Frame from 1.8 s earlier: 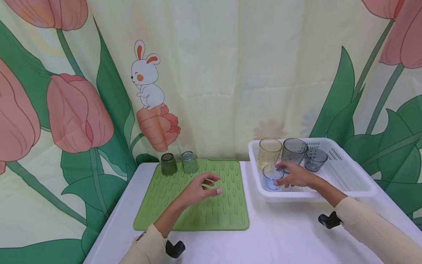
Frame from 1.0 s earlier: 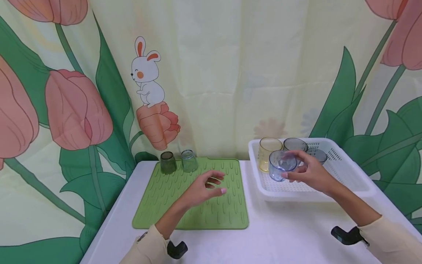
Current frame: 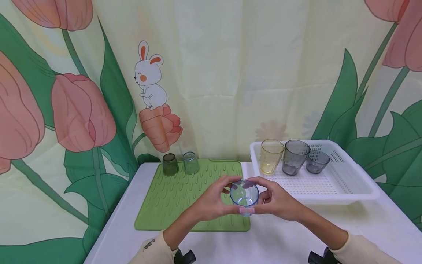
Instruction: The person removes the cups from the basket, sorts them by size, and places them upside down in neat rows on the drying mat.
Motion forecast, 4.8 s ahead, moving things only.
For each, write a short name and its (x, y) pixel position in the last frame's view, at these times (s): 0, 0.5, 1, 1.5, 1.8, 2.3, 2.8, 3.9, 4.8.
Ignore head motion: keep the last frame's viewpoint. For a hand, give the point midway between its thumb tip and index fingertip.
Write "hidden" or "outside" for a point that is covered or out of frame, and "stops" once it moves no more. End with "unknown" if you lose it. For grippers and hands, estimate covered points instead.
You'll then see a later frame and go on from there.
small blue glass cup: (245, 197) (244, 198) (243, 195) (243, 192) (245, 193) (238, 196) (228, 192) (209, 163) (210, 163)
left hand: (246, 195) (247, 196) (245, 190) (236, 190) (236, 194) (234, 202) (222, 200) (172, 212) (164, 217)
right hand: (250, 198) (249, 199) (239, 206) (249, 200) (252, 197) (248, 195) (235, 188) (212, 160) (212, 158)

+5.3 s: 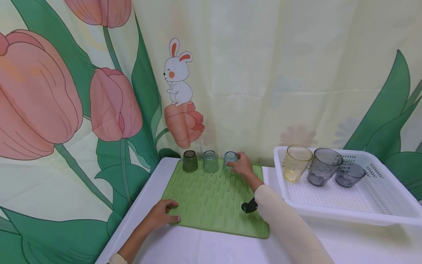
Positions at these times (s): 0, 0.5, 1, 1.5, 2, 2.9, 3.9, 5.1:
left hand: (181, 214) (180, 214) (180, 214) (181, 214) (186, 210) (223, 199) (236, 201) (241, 202)
right hand: (233, 159) (232, 160) (232, 159) (236, 161) (241, 168) (286, 193) (357, 165) (353, 180)

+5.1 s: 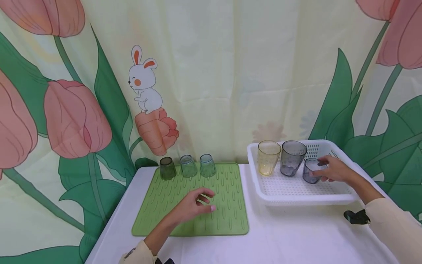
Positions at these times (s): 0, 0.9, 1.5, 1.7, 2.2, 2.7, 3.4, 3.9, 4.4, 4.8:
small gray glass cup: (314, 171) (281, 179) (245, 202) (243, 203) (237, 206) (239, 203) (236, 199) (237, 198) (231, 200) (224, 197)
left hand: (217, 202) (230, 194) (244, 203) (243, 205) (239, 205) (239, 200) (232, 200) (229, 200) (227, 206) (220, 204)
right hand: (318, 167) (286, 177) (247, 202) (245, 205) (245, 206) (233, 213) (244, 208) (247, 200) (239, 198) (230, 193)

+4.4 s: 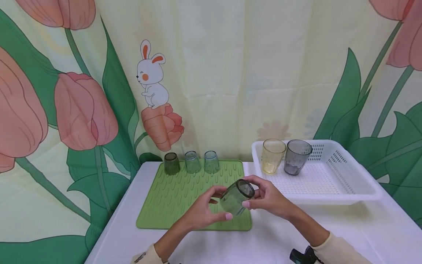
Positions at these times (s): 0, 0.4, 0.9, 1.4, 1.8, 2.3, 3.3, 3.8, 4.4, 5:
small gray glass cup: (237, 197) (229, 193) (224, 173) (226, 166) (229, 166) (231, 163) stops
left hand: (232, 202) (225, 200) (207, 205) (195, 211) (187, 211) (176, 214) (173, 218) (173, 218) (174, 217) (191, 208)
right hand: (244, 195) (235, 189) (227, 167) (228, 161) (232, 161) (234, 159) (235, 156) (235, 158) (233, 169) (283, 157)

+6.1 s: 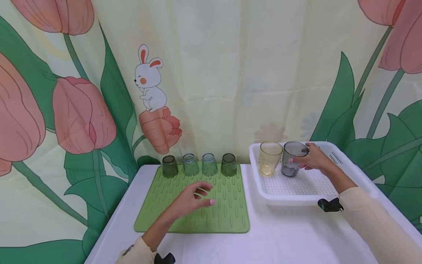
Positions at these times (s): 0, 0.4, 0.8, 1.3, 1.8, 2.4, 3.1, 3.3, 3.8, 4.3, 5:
tall gray glass tumbler: (293, 159) (295, 162) (301, 165) (288, 167) (262, 192) (247, 207) (240, 203) (241, 202) (239, 201) (244, 198) (241, 196)
left hand: (216, 196) (217, 196) (219, 194) (223, 188) (238, 192) (246, 200) (243, 194) (243, 191) (236, 191) (226, 193) (229, 205)
right hand: (301, 152) (297, 158) (304, 158) (293, 162) (265, 187) (250, 204) (242, 216) (235, 227) (241, 224) (260, 207) (259, 187)

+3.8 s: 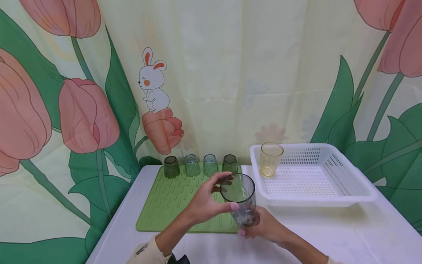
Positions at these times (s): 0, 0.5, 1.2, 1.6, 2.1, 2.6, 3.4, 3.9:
tall gray glass tumbler: (241, 200) (245, 198) (242, 195) (239, 197) (232, 196) (222, 189) (210, 180) (198, 176)
left hand: (238, 190) (228, 192) (230, 205) (232, 209) (226, 208) (198, 206) (163, 215) (161, 219)
right hand: (242, 223) (261, 206) (260, 186) (251, 186) (241, 182) (228, 177) (212, 169) (197, 165)

